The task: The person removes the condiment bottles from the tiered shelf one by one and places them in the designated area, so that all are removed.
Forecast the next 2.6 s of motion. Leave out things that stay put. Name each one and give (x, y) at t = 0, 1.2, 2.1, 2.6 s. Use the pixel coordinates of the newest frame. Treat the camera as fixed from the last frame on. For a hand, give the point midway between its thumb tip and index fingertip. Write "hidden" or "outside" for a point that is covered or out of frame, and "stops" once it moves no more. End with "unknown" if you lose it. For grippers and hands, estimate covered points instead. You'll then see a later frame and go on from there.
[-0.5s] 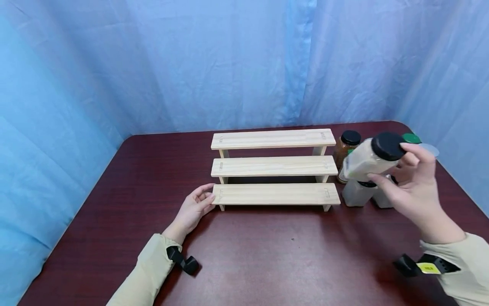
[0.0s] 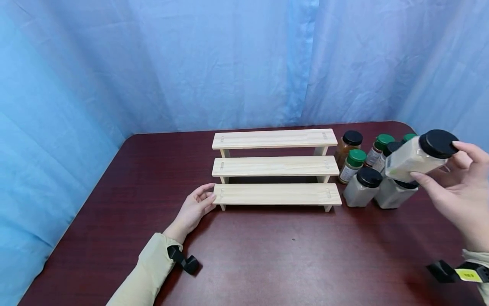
black-lidded square jar of pale powder: (419, 156) (454, 182) (437, 190) (435, 188)
right hand: (432, 156) (464, 175) (448, 184) (448, 184)

